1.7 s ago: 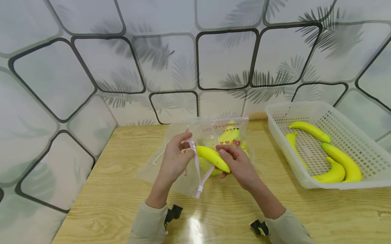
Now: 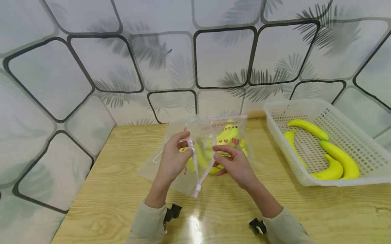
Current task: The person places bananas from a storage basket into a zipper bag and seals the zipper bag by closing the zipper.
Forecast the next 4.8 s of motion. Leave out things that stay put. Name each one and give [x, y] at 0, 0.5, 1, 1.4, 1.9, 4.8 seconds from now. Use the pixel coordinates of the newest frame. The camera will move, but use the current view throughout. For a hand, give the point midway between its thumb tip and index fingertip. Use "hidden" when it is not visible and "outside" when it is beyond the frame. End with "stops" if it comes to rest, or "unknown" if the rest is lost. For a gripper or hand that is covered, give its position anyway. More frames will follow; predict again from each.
clear zipper bag with pink zipper: [180, 158] [182, 156] [171, 138] [161, 134] [170, 147] [169, 161]
yellow banana: [192, 156] [192, 153] [170, 143] [144, 150] [153, 170] [143, 174]
left hand: [191, 141] [188, 139] [161, 118] [141, 109] [165, 126] [184, 139]
right hand: [213, 152] [214, 150] [197, 128] [188, 113] [197, 135] unknown

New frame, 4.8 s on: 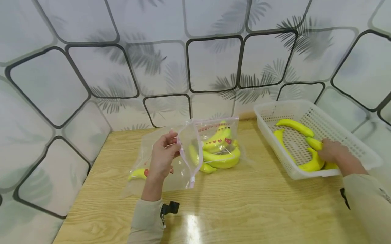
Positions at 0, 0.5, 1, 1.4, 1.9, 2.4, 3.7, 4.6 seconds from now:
yellow banana with green tip: hidden hidden [319, 138] [316, 129] [309, 125] [282, 117] [218, 140] [204, 152]

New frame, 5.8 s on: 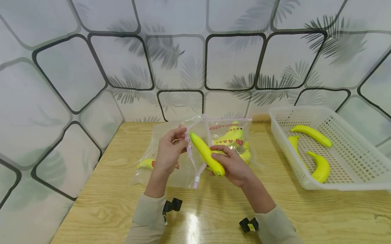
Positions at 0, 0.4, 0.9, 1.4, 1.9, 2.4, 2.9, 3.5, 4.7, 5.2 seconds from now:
clear zipper bag with pink zipper: [172, 154] [172, 153] [171, 153] [172, 153] [172, 153] [173, 154] [174, 153] [174, 153] [175, 153] [166, 137]
yellow banana with green tip: [206, 154] [204, 154] [205, 154] [205, 149] [204, 149] [203, 149] [197, 154] [195, 155] [191, 153] [174, 140]
left hand: [188, 135] [188, 134] [187, 134] [187, 134] [187, 134] [187, 134] [187, 134] [187, 134] [187, 133] [160, 114]
right hand: [210, 151] [210, 153] [209, 155] [212, 148] [212, 148] [211, 152] [210, 154] [211, 155] [209, 153] [193, 131]

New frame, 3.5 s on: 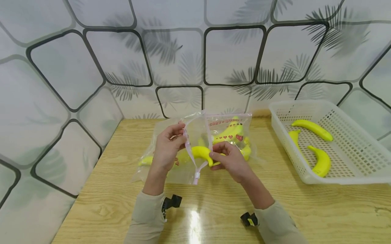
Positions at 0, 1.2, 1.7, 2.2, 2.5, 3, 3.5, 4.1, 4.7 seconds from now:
clear zipper bag with pink zipper: [173, 150] [174, 150] [164, 134] [146, 126] [144, 131] [151, 140] [166, 155] stops
yellow banana: [150, 161] [150, 161] [148, 164] [146, 157] [148, 165] [133, 173] [142, 176] [142, 170] [142, 170]
yellow banana with green tip: [194, 152] [191, 150] [173, 137] [156, 127] [151, 142] [139, 151] [144, 151] stops
left hand: [187, 131] [186, 130] [159, 111] [118, 96] [116, 101] [147, 117] [182, 132] [188, 140] [186, 138]
right hand: [211, 152] [209, 149] [192, 128] [171, 105] [168, 106] [183, 133] [204, 151] [208, 156] [265, 131]

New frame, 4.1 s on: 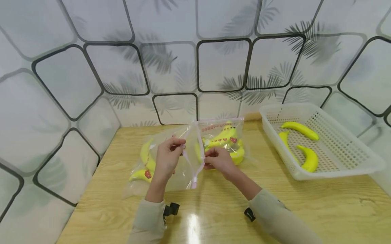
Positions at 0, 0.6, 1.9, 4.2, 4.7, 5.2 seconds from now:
curved yellow banana: [311, 158] [311, 158] [311, 158] hidden hidden [312, 142]
right hand: [205, 157] [256, 131] [316, 141] unknown

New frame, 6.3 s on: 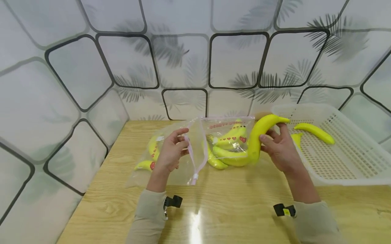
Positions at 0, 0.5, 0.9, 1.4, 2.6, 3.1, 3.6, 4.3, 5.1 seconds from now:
clear zipper bag with pink zipper: [170, 155] [170, 155] [170, 157] [171, 158] [172, 158] [171, 158] [171, 158] [166, 143] [152, 127]
curved yellow banana: [257, 132] [219, 149] [209, 154] [209, 154] [194, 163] [186, 162] [186, 162] [171, 153] [156, 141]
right hand: [264, 127] [223, 141] [211, 147] [211, 145] [208, 147] [210, 147] [210, 149] [196, 127] [179, 107]

